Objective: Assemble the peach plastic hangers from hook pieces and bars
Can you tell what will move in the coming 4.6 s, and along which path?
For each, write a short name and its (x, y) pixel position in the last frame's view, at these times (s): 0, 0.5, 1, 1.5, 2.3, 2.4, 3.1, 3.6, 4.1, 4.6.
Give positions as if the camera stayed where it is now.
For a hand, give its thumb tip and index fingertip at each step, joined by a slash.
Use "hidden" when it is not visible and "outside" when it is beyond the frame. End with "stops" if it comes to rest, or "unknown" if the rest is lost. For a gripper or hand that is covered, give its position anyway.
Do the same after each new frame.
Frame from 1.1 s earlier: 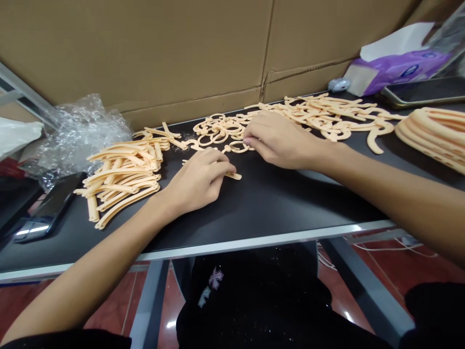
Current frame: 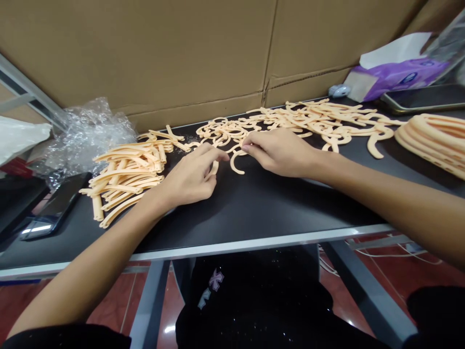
peach plastic hanger bar: (208, 169) (209, 169) (214, 177) (211, 185) (231, 173) (232, 173) (237, 162) (242, 159) (248, 146) (258, 148)
peach plastic hanger hook: (235, 162) (241, 169) (249, 140) (238, 145) (237, 138) (236, 138) (211, 144) (216, 153) (207, 155) (211, 151)
left hand: (211, 175)/(226, 163) (208, 174)/(227, 167) (216, 174)/(226, 185) (216, 181)/(225, 190) (229, 176)/(217, 173) (229, 171)/(218, 165) (221, 162)/(220, 164) (224, 170)/(224, 168) (228, 176)/(227, 175) (226, 169)/(221, 169)
right hand: (246, 149)/(246, 153) (245, 160)/(250, 165) (242, 140)/(247, 142) (238, 148)/(245, 148) (240, 153)/(245, 152) (239, 156)/(243, 156) (240, 163)/(235, 165) (247, 154)/(237, 161) (233, 156)/(240, 153) (241, 162)/(248, 159)

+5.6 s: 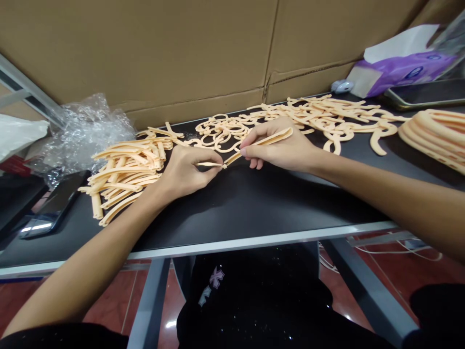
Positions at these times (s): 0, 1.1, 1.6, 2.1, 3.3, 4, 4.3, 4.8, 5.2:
peach plastic hanger bar: (259, 142) (256, 156) (260, 157) (261, 153) (256, 163) (263, 138) (265, 139) (259, 152) (233, 160)
peach plastic hanger hook: (208, 164) (213, 168) (214, 168) (214, 167) (217, 167) (215, 161) (242, 186) (273, 210) (272, 158)
left hand: (220, 165)/(223, 168) (219, 167)/(223, 171) (221, 167)/(224, 170) (223, 166)/(227, 170) (221, 164)/(226, 168) (232, 167)/(234, 163) (239, 179)/(251, 167) (243, 190)/(260, 182) (249, 188)/(249, 185)
right hand: (238, 156)/(242, 155) (242, 161)/(242, 168) (239, 155)/(256, 168) (240, 150)/(254, 167) (234, 158)/(259, 171) (248, 116)/(253, 140) (247, 116)/(254, 143) (230, 137)/(248, 160) (228, 134)/(242, 166)

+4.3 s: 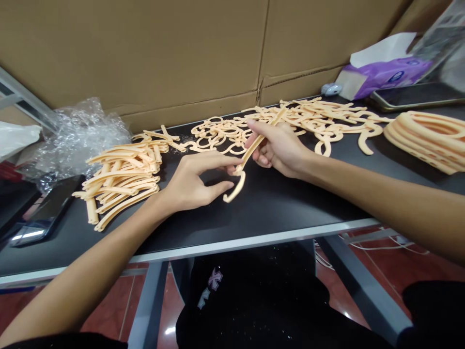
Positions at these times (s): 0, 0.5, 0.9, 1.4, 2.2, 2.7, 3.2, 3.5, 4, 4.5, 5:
peach plastic hanger bar: (258, 142) (252, 154) (228, 163) (214, 163) (127, 124) (133, 125) (168, 148) (182, 162) (186, 164) (190, 164) (190, 166)
peach plastic hanger hook: (237, 188) (268, 210) (266, 160) (252, 138) (177, 83) (181, 80) (207, 109) (220, 124) (219, 118) (223, 120) (223, 129)
peach plastic hanger bar: hidden hidden hidden hidden hidden (197, 155) (224, 160) (240, 138) (248, 134) (252, 129) (266, 132)
left hand: (235, 181)/(245, 169) (239, 191)/(254, 184) (244, 190)/(244, 187) (233, 174)/(235, 170) (172, 124)/(173, 115) (173, 124)/(177, 112) (197, 144)/(202, 138) (206, 155)/(211, 152) (214, 158)/(216, 155) (218, 160)/(219, 156) (220, 164)/(220, 159)
right hand: (240, 120)/(248, 146) (225, 140)/(242, 162) (222, 137)/(237, 168) (222, 152)/(236, 169) (203, 165)/(197, 163) (208, 169)/(204, 170) (237, 154)/(237, 161) (245, 128)/(247, 132) (250, 113)/(259, 121) (236, 130)/(241, 138) (238, 147)/(242, 145)

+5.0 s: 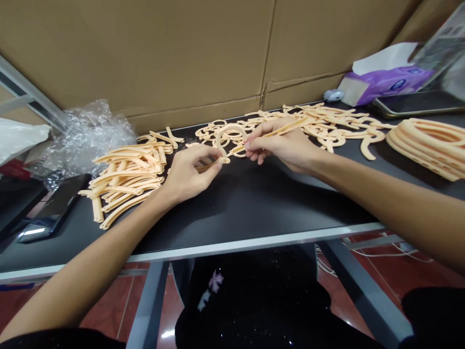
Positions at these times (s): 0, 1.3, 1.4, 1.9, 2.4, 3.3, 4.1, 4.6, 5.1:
peach plastic hanger hook: (228, 132) (232, 178) (234, 175) (215, 160) (224, 162) (215, 178) (215, 181) (218, 186) (218, 185)
peach plastic hanger bar: (270, 136) (263, 153) (264, 152) (262, 150) (270, 141) (266, 147) (262, 162) (260, 170) (259, 168)
left hand: (224, 166)/(224, 161) (220, 172)/(228, 171) (220, 171)/(227, 170) (219, 165)/(221, 167) (219, 162)/(220, 164) (221, 166)/(224, 163) (217, 165)/(216, 172) (216, 168)/(219, 172) (217, 167)/(215, 173)
right hand: (242, 150)/(246, 147) (242, 164)/(237, 167) (242, 163)/(238, 165) (234, 169)/(237, 172) (239, 156)/(242, 156) (240, 153)/(236, 155) (238, 159)/(234, 162) (238, 166)/(234, 168) (238, 164)/(236, 168)

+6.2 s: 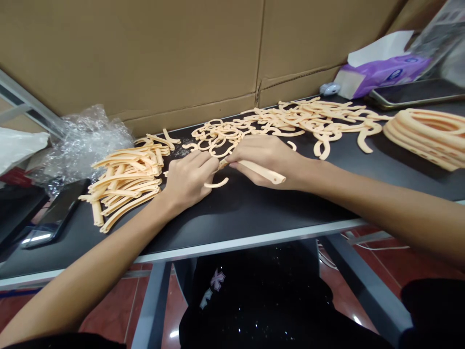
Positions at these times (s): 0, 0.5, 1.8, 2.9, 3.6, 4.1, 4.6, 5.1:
peach plastic hanger bar: (191, 172) (193, 173) (195, 160) (199, 151) (200, 157) (196, 157) (194, 166) (198, 171)
peach plastic hanger hook: (215, 183) (218, 183) (195, 111) (187, 87) (210, 88) (210, 95) (199, 108) (208, 139)
peach plastic hanger bar: (254, 168) (253, 168) (241, 142) (247, 120) (246, 142) (245, 148) (239, 157) (244, 159)
left hand: (215, 166)/(212, 174) (215, 169)/(213, 175) (219, 155)/(213, 152) (201, 150)/(204, 145) (208, 153)/(210, 143) (205, 156)/(208, 148) (207, 159)/(205, 153) (211, 165)/(212, 159)
right hand: (237, 164)/(230, 170) (234, 164)/(232, 170) (240, 139)/(241, 143) (258, 124)/(260, 99) (239, 150)/(248, 155) (237, 153)/(255, 158) (232, 160)/(246, 168) (238, 157)/(241, 163)

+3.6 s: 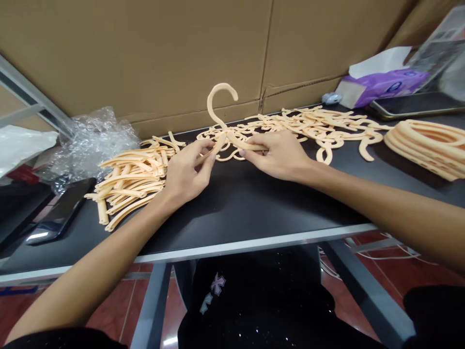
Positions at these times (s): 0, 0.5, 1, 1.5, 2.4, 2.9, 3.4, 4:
peach plastic hanger bar: (206, 159) (203, 159) (200, 168) (203, 173) stops
peach plastic hanger hook: (219, 94) (218, 101) (207, 113) (214, 142) (222, 148) stops
peach plastic hanger bar: (251, 146) (250, 152) (244, 161) (248, 163) (253, 171) stops
left hand: (213, 156)/(215, 146) (210, 159)/(213, 151) (212, 161)/(210, 156) (215, 168)/(216, 162) (222, 165)/(217, 173) (223, 169)/(220, 176) (224, 170)/(210, 184) (153, 147)/(152, 150)
right hand: (243, 154)/(252, 159) (241, 157)/(259, 162) (237, 163)/(249, 171) (242, 161)/(244, 166) (288, 124)/(292, 129) (293, 142)/(299, 143) (285, 147)/(289, 150) (260, 152)/(261, 159)

